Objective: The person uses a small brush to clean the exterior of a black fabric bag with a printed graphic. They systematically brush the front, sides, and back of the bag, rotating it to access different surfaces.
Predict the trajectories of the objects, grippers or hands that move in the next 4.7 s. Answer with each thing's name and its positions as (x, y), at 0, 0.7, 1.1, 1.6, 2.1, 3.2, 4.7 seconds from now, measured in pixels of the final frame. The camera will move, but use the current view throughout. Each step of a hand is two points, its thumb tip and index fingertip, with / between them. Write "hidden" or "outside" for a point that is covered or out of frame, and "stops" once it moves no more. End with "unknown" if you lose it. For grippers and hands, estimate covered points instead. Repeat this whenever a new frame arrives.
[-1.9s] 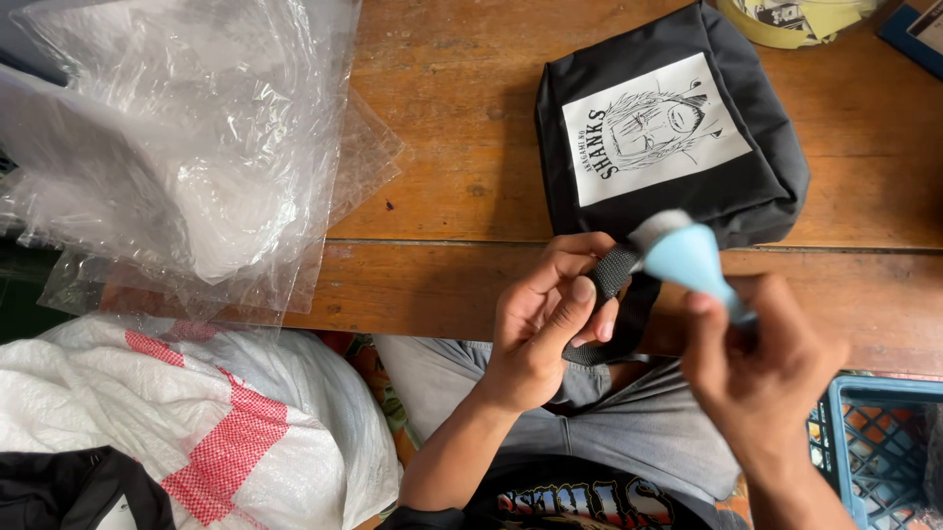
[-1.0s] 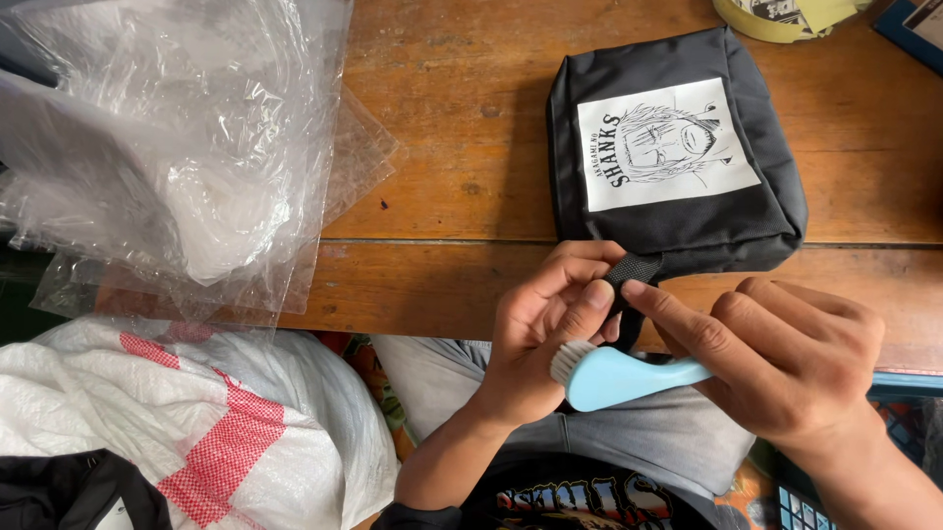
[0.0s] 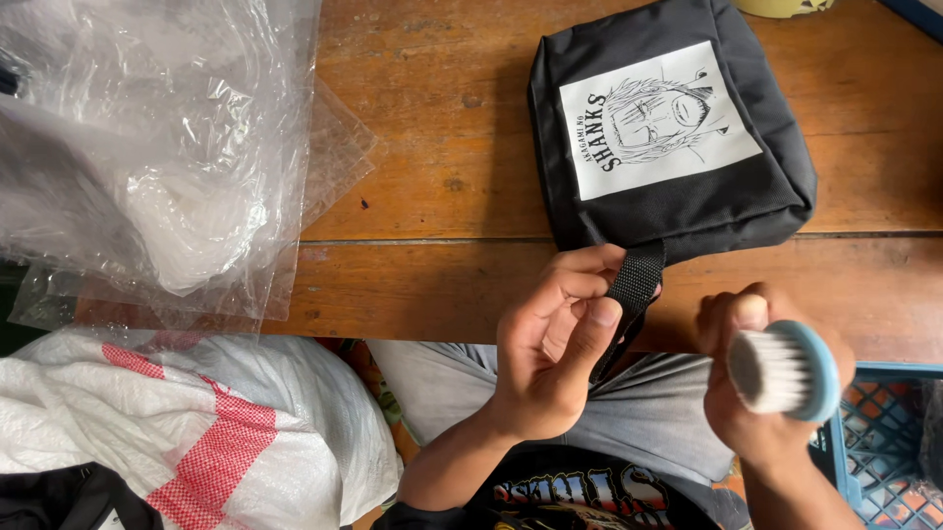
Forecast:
black zip bag with white printed patch: (670, 130) (658, 129) (659, 117) (668, 107) (691, 117) (724, 145) (718, 133)
small light blue brush: (788, 372) (793, 337) (734, 240) (737, 191) (781, 213) (647, 323) (831, 296)
left hand: (606, 311)/(618, 303) (583, 306)/(596, 287) (574, 280)/(590, 277) (613, 260)/(511, 203) (590, 263)/(566, 194) (588, 259)/(585, 224) (602, 270)/(603, 237)
right hand: (740, 318)/(738, 344) (761, 291)/(774, 271) (706, 221)/(808, 126) (716, 153)/(789, 114) (723, 152)/(827, 89) (670, 342)/(675, 316) (813, 328)/(856, 313)

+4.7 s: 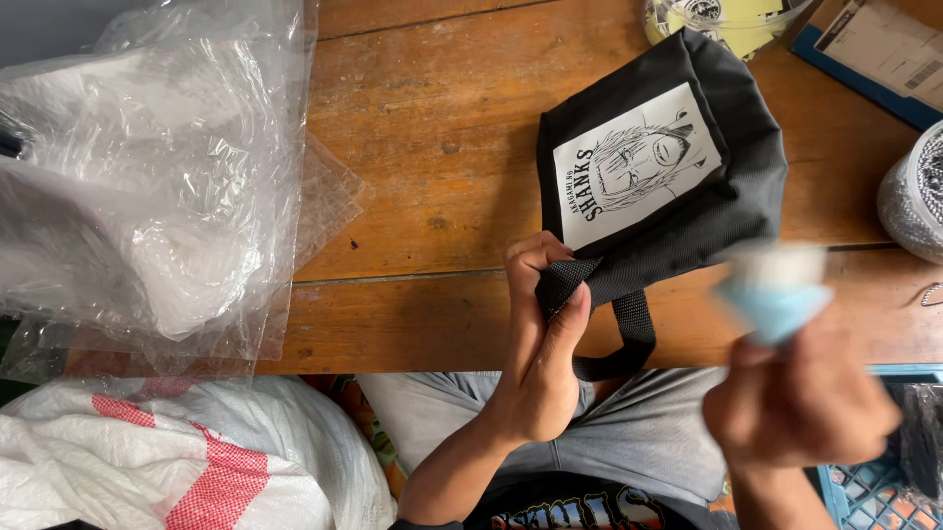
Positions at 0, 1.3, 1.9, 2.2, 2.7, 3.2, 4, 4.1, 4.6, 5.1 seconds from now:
black zip bag with white printed patch: (660, 169) (612, 174) (546, 144) (553, 187) (503, 206) (533, 235) (540, 254) (527, 253) (559, 248) (540, 200)
small light blue brush: (776, 305) (777, 201) (745, 259) (641, 305) (665, 269) (661, 281) (518, 253) (526, 248) (623, 186) (645, 259)
left hand: (573, 290)/(573, 262) (487, 256)/(517, 253) (532, 297)/(511, 276) (552, 326)/(524, 302) (569, 326)/(540, 321) (504, 367)/(518, 332) (513, 372)/(447, 326) (508, 369)/(440, 335) (484, 310)/(483, 262) (506, 300)/(503, 264)
right hand: (765, 334)/(800, 319) (779, 240)/(830, 200) (748, 289)/(781, 248) (666, 318)/(670, 296) (684, 296)/(697, 260) (703, 287)/(689, 269) (530, 247)/(541, 233) (548, 237)/(556, 230) (596, 263)/(631, 227) (576, 302)/(626, 237)

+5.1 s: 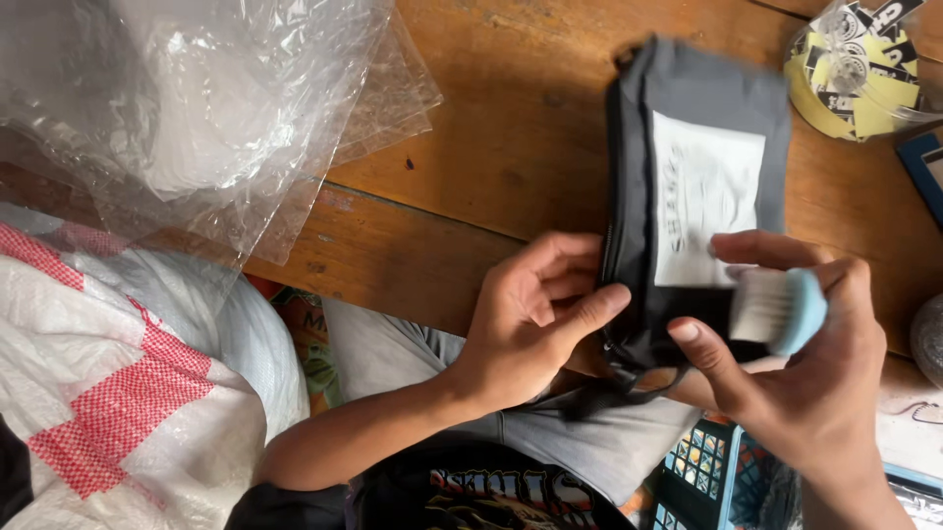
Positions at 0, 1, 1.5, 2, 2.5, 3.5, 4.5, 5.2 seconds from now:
black zip bag with white printed patch: (695, 206) (626, 215) (658, 224) (645, 220) (635, 204) (675, 225) (697, 225) (687, 195)
small light blue brush: (785, 311) (779, 375) (790, 367) (731, 361) (679, 349) (735, 362) (792, 353) (663, 317)
left hand: (622, 300)/(614, 256) (609, 266)/(631, 266) (671, 300)/(660, 248) (640, 296)/(663, 270) (577, 288)/(652, 239) (566, 273)/(697, 255) (583, 282)/(588, 317) (566, 269)/(659, 289)
right hand: (678, 324)/(767, 279) (841, 400)/(769, 394) (805, 411)/(796, 400) (760, 407)/(739, 388) (696, 391)/(698, 360) (764, 401)/(748, 384) (822, 381)/(814, 371) (689, 365)/(691, 316)

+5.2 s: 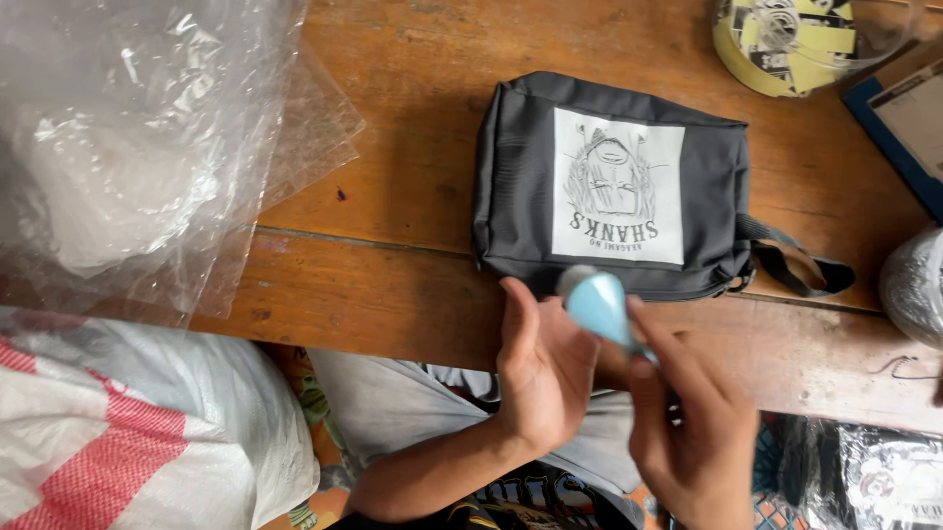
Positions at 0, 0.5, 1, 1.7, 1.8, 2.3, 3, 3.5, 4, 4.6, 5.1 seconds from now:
black zip bag with white printed patch: (613, 188) (616, 262) (643, 315) (634, 309) (633, 310) (635, 308) (612, 304) (573, 231) (567, 211) (575, 198) (610, 111)
small light blue brush: (610, 315) (768, 307) (713, 413) (889, 403) (753, 459) (790, 379) (788, 346) (650, 337) (753, 229) (767, 231) (761, 197)
left hand: (506, 280)/(601, 287) (445, 297)/(546, 254) (540, 364)/(498, 278) (532, 361)/(484, 286) (531, 362)/(486, 288) (535, 360)/(486, 288) (500, 343)/(478, 287) (472, 298)/(442, 249) (468, 286)/(439, 231) (546, 351)/(566, 266) (484, 143)/(499, 112)
right hand: (642, 360)/(636, 310) (790, 350)/(791, 308) (747, 441)/(732, 392) (879, 446)/(913, 401) (764, 497)/(794, 460) (792, 400)/(816, 369) (804, 369)/(808, 338) (673, 370)/(665, 326) (760, 249)/(764, 209) (781, 253)/(779, 215) (801, 260)/(814, 187)

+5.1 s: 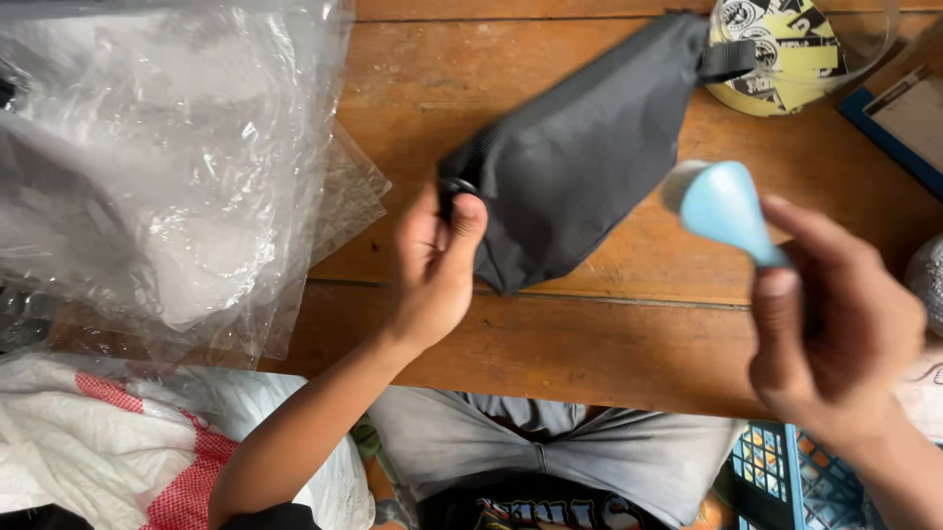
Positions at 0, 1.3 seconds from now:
black zip bag with white printed patch: (578, 159) (564, 173)
small light blue brush: (732, 216) (549, 162)
left hand: (471, 199)/(486, 170) (438, 179)/(453, 208)
right hand: (776, 272)/(782, 203) (580, 177)/(562, 153)

